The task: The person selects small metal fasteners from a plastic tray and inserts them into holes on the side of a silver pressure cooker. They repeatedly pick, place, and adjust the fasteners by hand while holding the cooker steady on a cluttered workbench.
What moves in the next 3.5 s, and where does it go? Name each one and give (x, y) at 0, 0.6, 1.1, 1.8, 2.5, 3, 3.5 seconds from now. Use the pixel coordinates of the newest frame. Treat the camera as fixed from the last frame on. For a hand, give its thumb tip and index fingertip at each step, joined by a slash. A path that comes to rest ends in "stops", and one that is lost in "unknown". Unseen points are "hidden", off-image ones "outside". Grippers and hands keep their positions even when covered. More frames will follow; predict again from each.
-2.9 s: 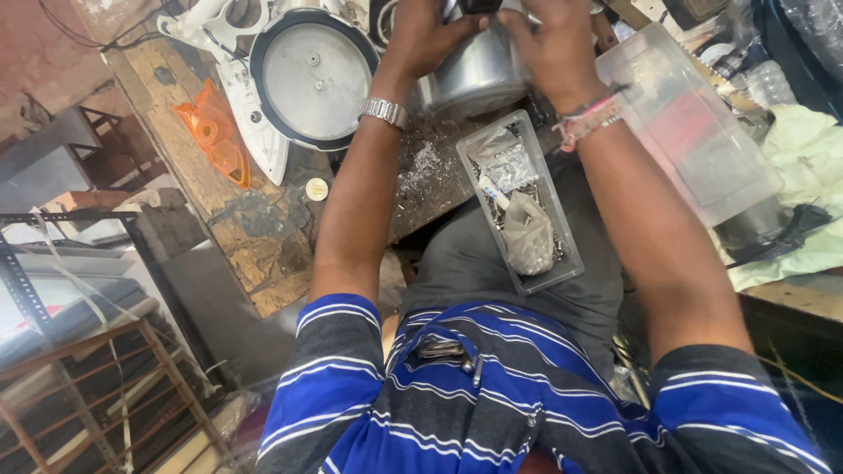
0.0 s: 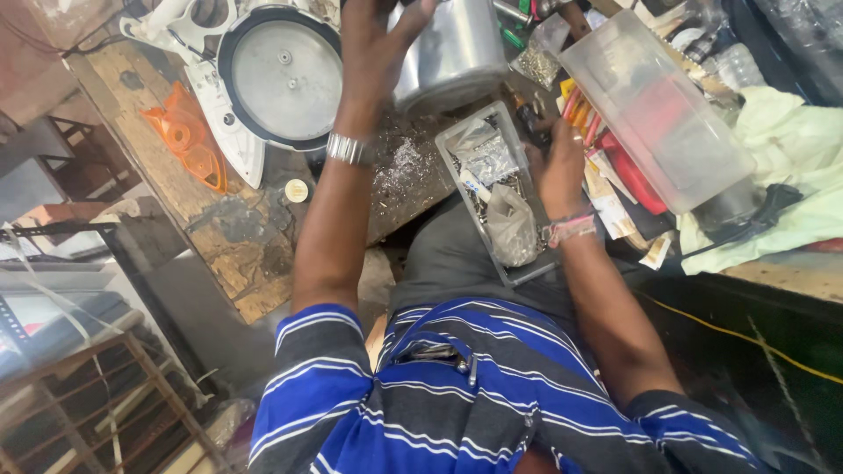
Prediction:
black curved cooker handle: hidden (465, 187) (473, 215) (386, 157) (399, 145) stops
small metal screw: hidden hidden hidden (525, 215) (505, 202) hidden hidden
left hand: (429, 20)/outside (445, 232)/(433, 201) (485, 240)/(474, 199) (390, 120)/(376, 109) (503, 206)/(506, 200) (509, 149)/(506, 142) (511, 144)/(512, 132)
right hand: (527, 145)/(542, 124) (531, 188)/(515, 168) (499, 201)/(475, 192) (500, 211)/(497, 200) (511, 208)/(518, 197) (572, 38)/(576, 21) unknown

